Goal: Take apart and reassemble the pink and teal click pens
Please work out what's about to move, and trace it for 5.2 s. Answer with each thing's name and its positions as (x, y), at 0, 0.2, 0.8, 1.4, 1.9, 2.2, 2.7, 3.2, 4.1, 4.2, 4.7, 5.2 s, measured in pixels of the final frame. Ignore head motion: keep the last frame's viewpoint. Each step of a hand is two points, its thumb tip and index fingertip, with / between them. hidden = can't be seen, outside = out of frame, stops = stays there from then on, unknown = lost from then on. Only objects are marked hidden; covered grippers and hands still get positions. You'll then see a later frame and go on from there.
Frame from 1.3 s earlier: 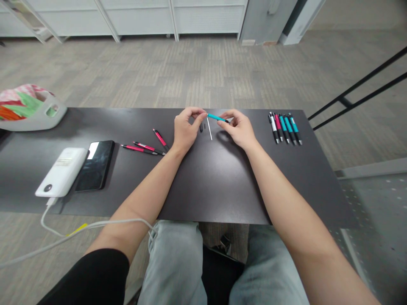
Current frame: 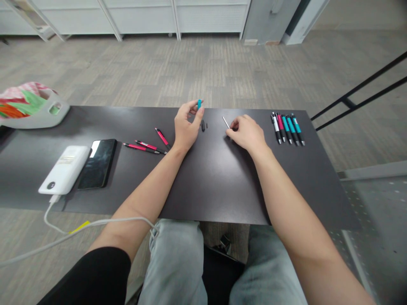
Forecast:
teal pen barrel: (199, 105) (203, 109) (212, 116) (221, 124) (221, 122) (221, 122) (220, 121) (219, 119) (201, 105) (205, 107) (212, 120) (214, 121)
white ink refill: (227, 125) (234, 122) (237, 109) (241, 106) (233, 111) (232, 111) (233, 111) (230, 108) (204, 91) (209, 95) (224, 111) (226, 112)
small metal spring: (207, 125) (207, 125) hidden hidden hidden hidden hidden hidden hidden hidden (235, 104) (236, 104)
left hand: (209, 102)/(203, 103) (211, 106)/(207, 105) (218, 118)/(215, 113) (221, 129)/(218, 126) (223, 127)/(220, 125) (223, 128)/(220, 127) (225, 125)/(221, 124) (227, 121)/(220, 122) (207, 105)/(205, 105) (206, 109)/(206, 109) (212, 123)/(213, 121) (213, 124)/(214, 122)
right hand: (221, 129)/(230, 130) (231, 129)/(236, 131) (229, 118)/(235, 120) (217, 113)/(232, 116) (218, 108)/(231, 114) (217, 109)/(232, 118) (215, 108)/(233, 116) (214, 112)/(224, 116) (206, 132)/(208, 131) (204, 132)/(210, 130) (232, 95)/(238, 99) (231, 93)/(237, 95)

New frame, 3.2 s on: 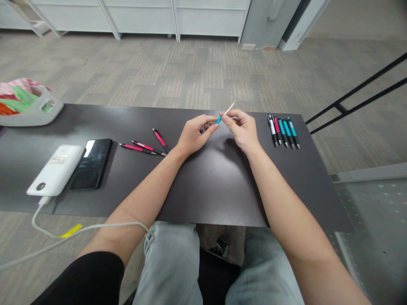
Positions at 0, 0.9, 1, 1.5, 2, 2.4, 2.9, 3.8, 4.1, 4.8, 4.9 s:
teal pen barrel: (218, 121) (200, 107) (203, 109) (210, 122) (212, 122) (212, 122) (212, 123) (213, 120) (206, 110) (196, 104) (196, 104)
white ink refill: (228, 110) (203, 93) (207, 97) (222, 113) (224, 115) (224, 114) (224, 115) (222, 113) (212, 99) (199, 88) (199, 87)
small metal spring: hidden hidden hidden (233, 107) (234, 107) (235, 107) (232, 108) (227, 108) (216, 93) (200, 82) (200, 80)
left hand: (225, 123)/(218, 124) (205, 106)/(203, 107) (205, 111)/(204, 111) (210, 125)/(211, 122) (211, 125)/(212, 124) (211, 125)/(212, 124) (214, 125)/(213, 124) (214, 124)/(215, 122) (211, 111)/(208, 112) (203, 101)/(202, 103) (202, 101)/(201, 103)
right hand: (212, 114)/(222, 118) (204, 134)/(206, 133) (202, 133)/(208, 132) (230, 98)/(235, 102) (229, 95)/(235, 98) (229, 94)/(237, 94) (221, 98)/(231, 96) (217, 106)/(225, 107) (206, 118)/(217, 113) (199, 141)/(196, 138) (201, 139)/(196, 136)

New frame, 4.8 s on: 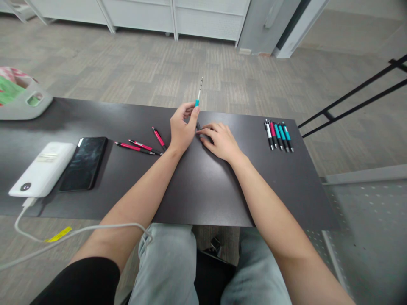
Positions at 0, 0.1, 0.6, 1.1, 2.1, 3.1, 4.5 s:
teal pen barrel: (196, 105) (196, 105) (198, 106) (210, 120) (211, 124) stops
white ink refill: (200, 90) (200, 89) (202, 91) (221, 113) (221, 118) hidden hidden
black pen grip section: (198, 128) (198, 128) (208, 128) (244, 106) (229, 113) (225, 117) (224, 122)
small metal spring: (201, 83) (201, 82) (203, 85) (225, 111) hidden hidden hidden
left hand: (204, 103)/(201, 104) (203, 102)/(201, 104) (203, 105)/(200, 107) (211, 123)/(210, 122) (216, 126)/(213, 125) stops
right hand: (198, 141)/(194, 138) (199, 140)/(195, 137) (206, 133)/(202, 131) (244, 97)/(241, 98) (223, 100)/(226, 106) (225, 107)/(228, 115) (219, 110)/(232, 127)

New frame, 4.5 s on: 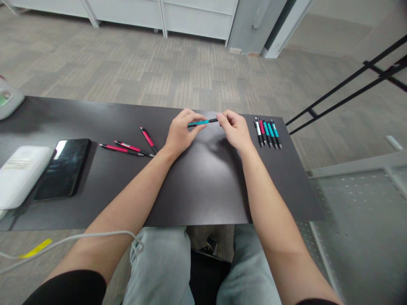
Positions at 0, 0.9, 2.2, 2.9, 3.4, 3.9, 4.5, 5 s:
teal pen barrel: (201, 123) (203, 125) (206, 125) (204, 125) (204, 124) (202, 122) (184, 108) (195, 121)
black pen grip section: (214, 120) (215, 121) (215, 121) (214, 121) (214, 121) (212, 119) (192, 96) (205, 116)
left hand: (209, 123)/(205, 123) (210, 122)/(204, 127) (210, 124)/(208, 126) (210, 123)/(206, 126) (208, 122)/(207, 127) (204, 120)/(205, 124) (189, 108)/(189, 106) (196, 122)/(196, 121)
right hand: (209, 108)/(223, 125) (209, 107)/(224, 126) (209, 107)/(224, 125) (205, 108)/(223, 125) (206, 108)/(222, 125) (207, 106)/(220, 124) (185, 140)/(179, 129) (209, 107)/(213, 111)

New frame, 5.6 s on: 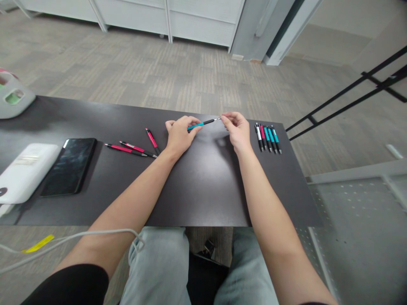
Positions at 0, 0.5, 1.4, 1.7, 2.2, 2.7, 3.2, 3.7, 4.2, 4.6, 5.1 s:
teal pen barrel: (198, 125) (198, 125) (202, 125) (201, 125) (201, 126) (201, 127) (202, 123) (206, 130) (226, 130) (241, 125) (236, 126)
black pen grip section: (209, 121) (209, 122) (213, 122) (212, 124) (212, 124) (211, 124) (210, 119) (209, 119) (225, 111) (234, 127) (230, 135)
silver pen tip cone: (220, 118) (216, 121) hidden hidden hidden hidden (217, 114) (210, 113) (225, 103) (229, 128) (226, 140)
left hand: (204, 124)/(200, 127) (204, 125)/(201, 127) (207, 126)/(205, 129) (206, 126)/(204, 129) (204, 127)/(204, 129) (206, 126)/(204, 129) (208, 123)/(203, 126) (211, 129)/(206, 129) (207, 119)/(202, 125) (205, 118)/(200, 128) (204, 115)/(200, 128)
right hand: (211, 108)/(219, 116) (209, 114)/(216, 120) (207, 113)/(217, 125) (210, 113)/(220, 127) (208, 114)/(219, 127) (207, 115)/(218, 127) (204, 112)/(214, 122) (197, 124)/(203, 123) (213, 114)/(220, 118) (234, 130)/(233, 127) (227, 131)/(233, 134)

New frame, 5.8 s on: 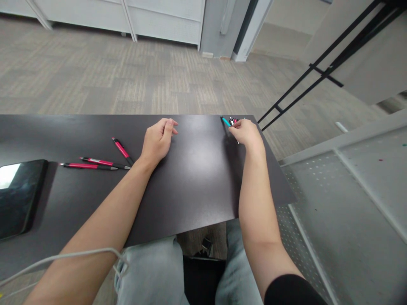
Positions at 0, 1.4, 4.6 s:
silver pen tip cone: (238, 142) (229, 142) (232, 143)
left hand: (175, 116)/(175, 129) (173, 117)/(176, 128) (189, 127)/(186, 136)

